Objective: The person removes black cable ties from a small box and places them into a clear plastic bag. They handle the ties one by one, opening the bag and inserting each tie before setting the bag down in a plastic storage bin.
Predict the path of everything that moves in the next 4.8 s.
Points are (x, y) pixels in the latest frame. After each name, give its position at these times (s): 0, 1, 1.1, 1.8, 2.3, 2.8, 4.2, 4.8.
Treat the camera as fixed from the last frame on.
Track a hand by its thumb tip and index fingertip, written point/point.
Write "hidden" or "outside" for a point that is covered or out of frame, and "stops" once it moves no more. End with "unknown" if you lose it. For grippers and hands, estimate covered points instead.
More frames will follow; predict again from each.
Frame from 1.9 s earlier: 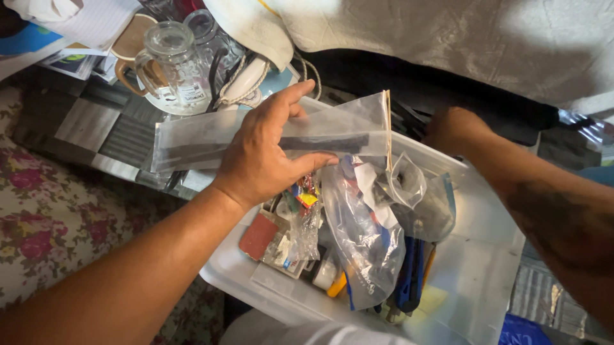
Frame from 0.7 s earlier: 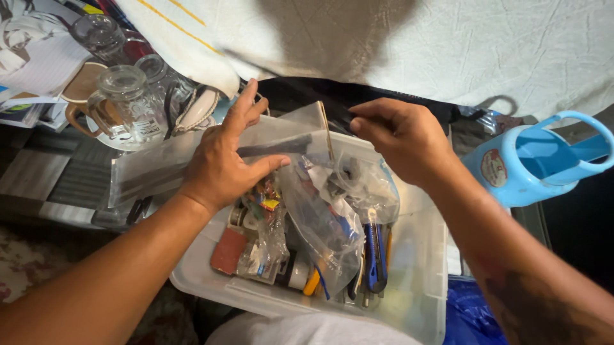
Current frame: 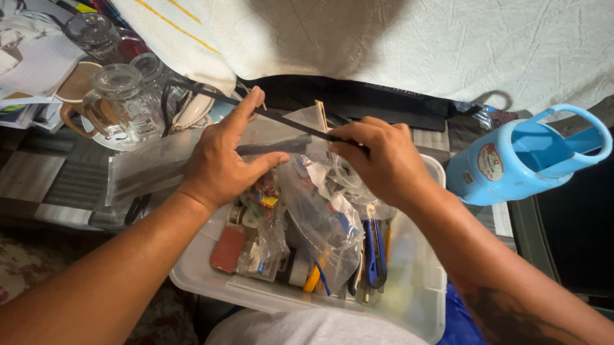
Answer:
black cable tie: (324, 135) (313, 114) (314, 115) (391, 113) (436, 125) (433, 128) (414, 120) (391, 115)
left hand: (286, 162)/(255, 86) (285, 163)/(260, 89) (286, 163)/(262, 90) (282, 151)/(254, 87) (277, 142)/(251, 91) (275, 142)/(247, 92) (277, 149)/(260, 136) (277, 149)/(258, 137)
right hand: (337, 147)/(336, 137) (360, 117)/(348, 129) (358, 119)/(348, 133) (429, 111)/(417, 119) (466, 119)/(451, 125) (469, 125)/(452, 130) (390, 116)/(379, 122) (444, 105)/(429, 110)

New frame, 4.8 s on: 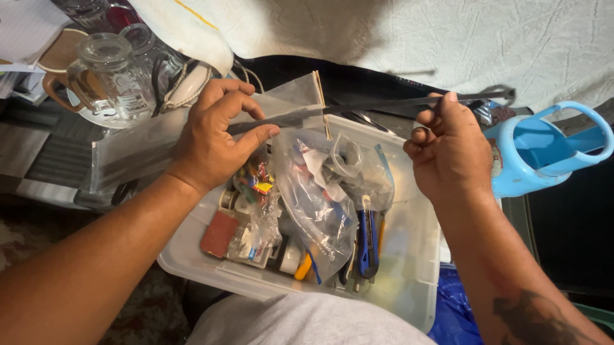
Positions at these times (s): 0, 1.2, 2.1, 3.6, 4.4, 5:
black cable tie: (395, 103) (338, 110) (312, 114) (259, 121) (235, 126) hidden
left hand: (276, 133)/(257, 119) (277, 133)/(258, 119) (277, 134)/(256, 119) (278, 134)/(258, 117) (281, 138)/(256, 98) (282, 139)/(258, 97)
right hand: (452, 95)/(435, 100) (383, 102)/(375, 116) (402, 98)/(398, 112) (379, 113)/(374, 112) (342, 115)/(336, 110) (317, 127)/(311, 112)

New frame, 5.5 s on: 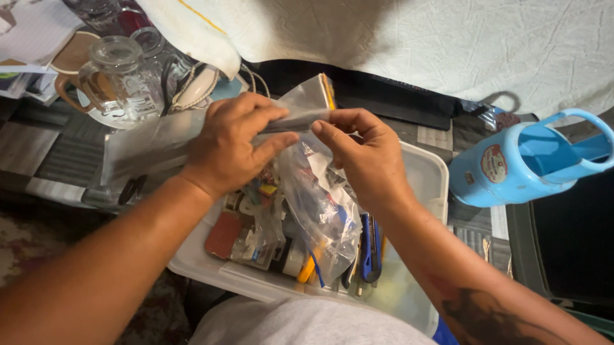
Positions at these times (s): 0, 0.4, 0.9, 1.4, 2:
long clear plastic bag of cable ties: (219, 132) (230, 120) (242, 118) (242, 121) (264, 93)
left hand: (296, 142)/(284, 114) (315, 133)/(302, 102) (297, 139)/(298, 118) (285, 124)/(279, 112) (238, 93)/(237, 79)
right hand: (319, 127)/(322, 122) (333, 122)/(335, 117) (358, 121)/(361, 115) (363, 120)/(363, 118) (412, 76)/(405, 83)

